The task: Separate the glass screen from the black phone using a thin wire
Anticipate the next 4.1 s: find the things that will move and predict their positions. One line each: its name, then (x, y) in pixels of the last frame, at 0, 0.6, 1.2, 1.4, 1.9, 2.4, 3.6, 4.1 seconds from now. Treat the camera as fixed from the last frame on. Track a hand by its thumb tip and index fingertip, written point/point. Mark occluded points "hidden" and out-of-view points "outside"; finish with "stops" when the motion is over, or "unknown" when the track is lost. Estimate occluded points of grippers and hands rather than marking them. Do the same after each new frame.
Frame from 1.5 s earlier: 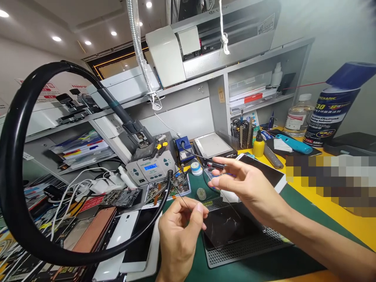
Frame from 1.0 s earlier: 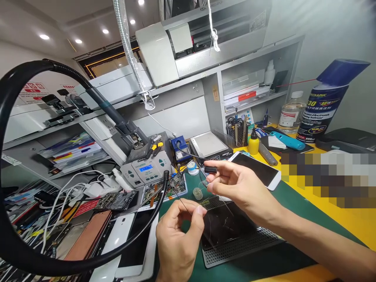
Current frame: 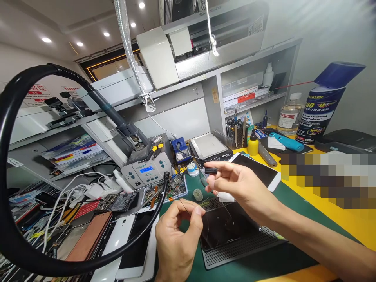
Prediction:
clear glass screen panel: (209, 213) (225, 229) (224, 232) (226, 228) (214, 201) (215, 198) (178, 194) (165, 191)
small black brush applicator: (210, 171) (220, 158) (209, 174) (209, 175) (215, 172) (218, 165) (221, 167) (200, 180)
left hand: (197, 208)/(201, 215) (183, 219)/(198, 225) (192, 227)/(203, 226) (194, 225)/(206, 224) (197, 221)/(211, 220) (202, 219)/(221, 196) (177, 193)/(177, 196) (162, 190)/(164, 190)
right hand: (208, 180)/(203, 164) (220, 162)/(217, 150) (207, 182)/(203, 169) (208, 183)/(203, 170) (213, 185)/(207, 168) (214, 176)/(210, 159) (217, 169)/(215, 164) (198, 182)/(196, 177)

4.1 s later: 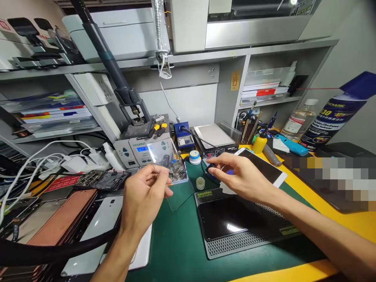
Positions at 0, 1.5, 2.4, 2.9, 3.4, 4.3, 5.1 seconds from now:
clear glass screen panel: (171, 174) (172, 176) (184, 185) stops
small black brush applicator: (211, 168) (204, 167) (213, 175) stops
left hand: (168, 173)/(169, 173) (169, 171)/(172, 176) (177, 177)/(179, 183) stops
right hand: (210, 169)/(205, 164) (202, 168)/(202, 167) (216, 184)/(213, 168) (218, 185)/(214, 170) stops

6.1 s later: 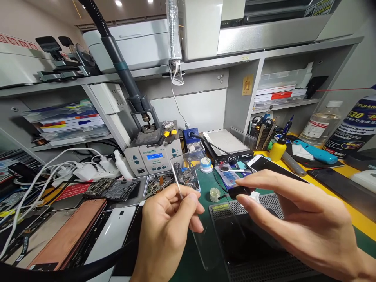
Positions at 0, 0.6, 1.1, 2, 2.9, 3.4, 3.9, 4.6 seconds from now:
clear glass screen panel: (201, 208) (205, 209) (205, 212) (206, 213) (208, 213) (208, 211) (210, 211) (202, 209)
small black brush applicator: (237, 191) (225, 195) (226, 195) (225, 197) (227, 199) (229, 199) (229, 200) (247, 176)
left hand: (196, 191)/(200, 203) (199, 193)/(206, 204) (199, 193)/(207, 205) (200, 194)/(207, 205) (201, 194)/(208, 204) (203, 194)/(210, 203) (204, 196)/(210, 204) (192, 192)/(202, 198)
right hand: (244, 200)/(241, 183) (230, 209)/(226, 190) (233, 207)/(224, 189) (232, 207)/(224, 192) (233, 208)/(225, 195) (234, 207)/(227, 195) (236, 207)/(229, 198) (246, 178)/(246, 171)

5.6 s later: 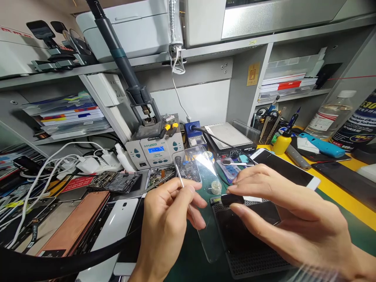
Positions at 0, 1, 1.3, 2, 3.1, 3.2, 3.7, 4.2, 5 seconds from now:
clear glass screen panel: (203, 200) (204, 200) (204, 200) (205, 202) (203, 204) (203, 205) (204, 201) (202, 193) (196, 194)
small black brush applicator: (231, 200) (232, 199) (231, 200) (232, 201) (251, 176) (255, 174) (250, 174) stops
left hand: (194, 183)/(202, 189) (197, 184)/(203, 191) (196, 184)/(203, 191) (196, 183)/(203, 190) (191, 184)/(200, 190) (191, 183)/(200, 189) (189, 182)/(198, 188) (189, 182)/(199, 187) (185, 181)/(194, 186)
right hand: (238, 208)/(230, 195) (239, 208)/(230, 195) (238, 208)/(229, 195) (238, 207)/(229, 196) (252, 180)/(251, 170) (253, 175)/(254, 168) (248, 177)/(249, 168) (249, 172)/(249, 168) (249, 172)/(248, 166)

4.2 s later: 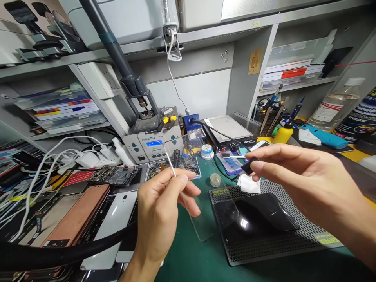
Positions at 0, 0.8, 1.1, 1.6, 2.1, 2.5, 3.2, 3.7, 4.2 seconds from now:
clear glass screen panel: (199, 186) (193, 187) (193, 187) (187, 182) (188, 183) (187, 182) (188, 184) (191, 186) (190, 187)
small black brush applicator: (248, 167) (247, 166) (241, 174) (226, 227) (218, 220) (219, 226) (234, 227) (264, 176) (256, 182)
left hand: (185, 175)/(196, 179) (182, 174)/(191, 179) (181, 174)/(190, 177) (179, 171)/(191, 175) (181, 173)/(193, 176) (180, 172)/(192, 176) (176, 171)/(187, 173) (173, 170)/(183, 173) (174, 170)/(182, 173)
right hand: (247, 164)/(247, 160) (247, 163)/(247, 158) (240, 175)/(240, 166) (240, 230)/(226, 223) (226, 226)/(218, 221) (226, 228)/(219, 227) (247, 222)/(240, 219) (268, 175)/(270, 167) (256, 185)/(255, 174)

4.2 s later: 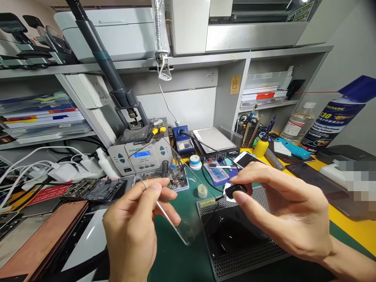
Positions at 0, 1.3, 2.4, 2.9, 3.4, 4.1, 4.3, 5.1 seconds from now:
clear glass screen panel: (176, 199) (176, 194) (184, 204) (190, 205) (192, 205) (191, 206) (192, 205) (194, 207)
small black brush applicator: (235, 192) (226, 185) (228, 173) (227, 174) (225, 176) (228, 176) (227, 177) (228, 173)
left hand: (160, 183)/(168, 186) (166, 187)/(174, 190) (178, 187)/(184, 193) (182, 190)/(188, 195) (184, 192)/(190, 198) (185, 191)/(191, 198) stops
right hand: (236, 195)/(234, 184) (233, 198)/(233, 180) (229, 177)/(228, 168) (230, 187)/(233, 171) (227, 185)/(229, 171) (231, 186)/(233, 173) (230, 186)/(232, 172) (228, 168)/(233, 185)

